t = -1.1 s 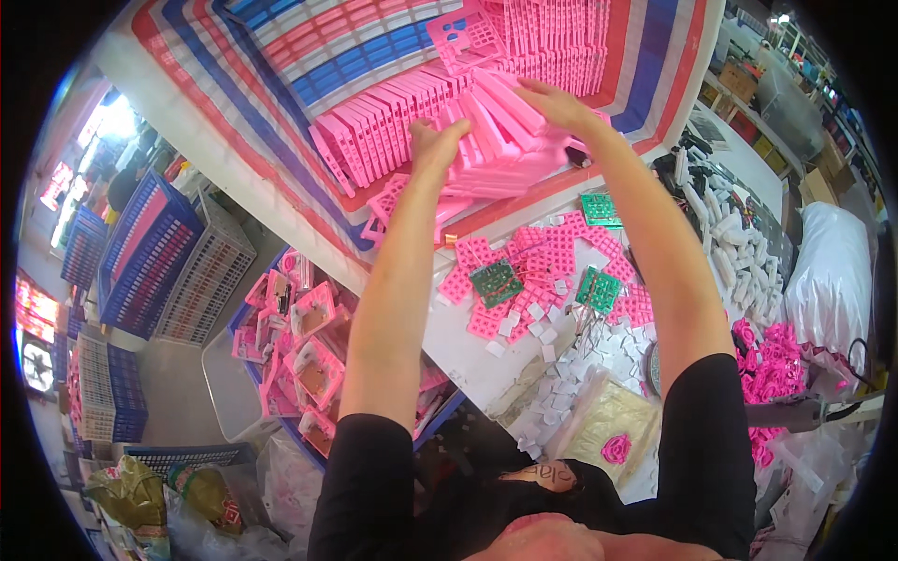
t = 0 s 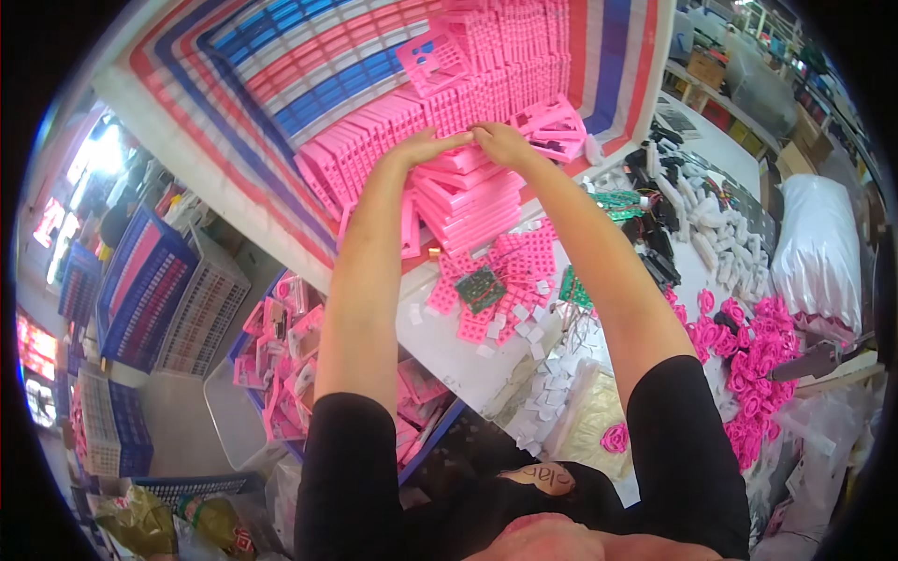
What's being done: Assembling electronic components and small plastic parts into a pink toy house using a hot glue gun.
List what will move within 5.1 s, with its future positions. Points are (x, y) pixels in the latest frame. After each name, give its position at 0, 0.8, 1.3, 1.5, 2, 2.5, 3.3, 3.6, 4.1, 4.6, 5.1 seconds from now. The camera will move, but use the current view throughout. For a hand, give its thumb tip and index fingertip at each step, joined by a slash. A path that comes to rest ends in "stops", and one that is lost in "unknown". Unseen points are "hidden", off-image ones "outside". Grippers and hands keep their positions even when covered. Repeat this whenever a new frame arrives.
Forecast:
stack of pink plastic panels: (460, 160) (488, 171) stops
pink toy house front panel: hidden (587, 263) (590, 398) (604, 403) (623, 407) (648, 447) (629, 423) (624, 425) (625, 427) (607, 406) (626, 407)
Hello Kitty printed card: hidden hidden (750, 530) (742, 538) (812, 509) (646, 448) (594, 420) (607, 426) (613, 438) (601, 418) (620, 414)
left hand: (469, 147)/(431, 130) (548, 313)/(528, 257) (576, 396)/(578, 343) (594, 402)/(596, 347) (602, 408)/(613, 373) (631, 429)/(638, 422) (600, 443)/(584, 370) (591, 441)/(585, 377) (602, 434)/(587, 373) (573, 378)/(582, 373) (582, 382)/(580, 394)
right hand: (470, 132)/(466, 128) (592, 344)/(596, 301) (747, 529)/(758, 520) (730, 552)/(742, 545) (808, 528)/(809, 523) (694, 424)/(718, 395) (640, 456)/(642, 419) (624, 467)/(651, 419) (638, 466)/(640, 423) (623, 463)/(619, 435) (644, 442)/(632, 432)

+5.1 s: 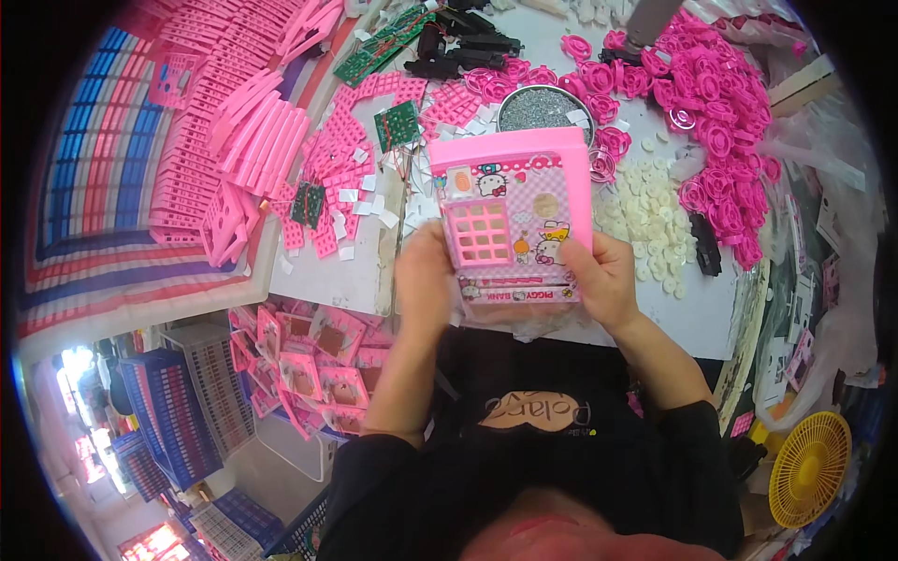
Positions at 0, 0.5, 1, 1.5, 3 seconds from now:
pink toy house front panel: (512, 217) (551, 183) (512, 250) (525, 256) (520, 253)
Hello Kitty printed card: (509, 230) (540, 205) (508, 240) (521, 233) (517, 277)
left hand: (429, 224)/(447, 236) (470, 216)/(468, 191) (462, 260)/(485, 238) (506, 293)/(520, 261) (540, 221)/(543, 244)
right hand: (556, 250)/(539, 244) (575, 216)/(567, 187) (569, 263)/(548, 224) (577, 279)/(563, 234) (559, 250)/(550, 224)

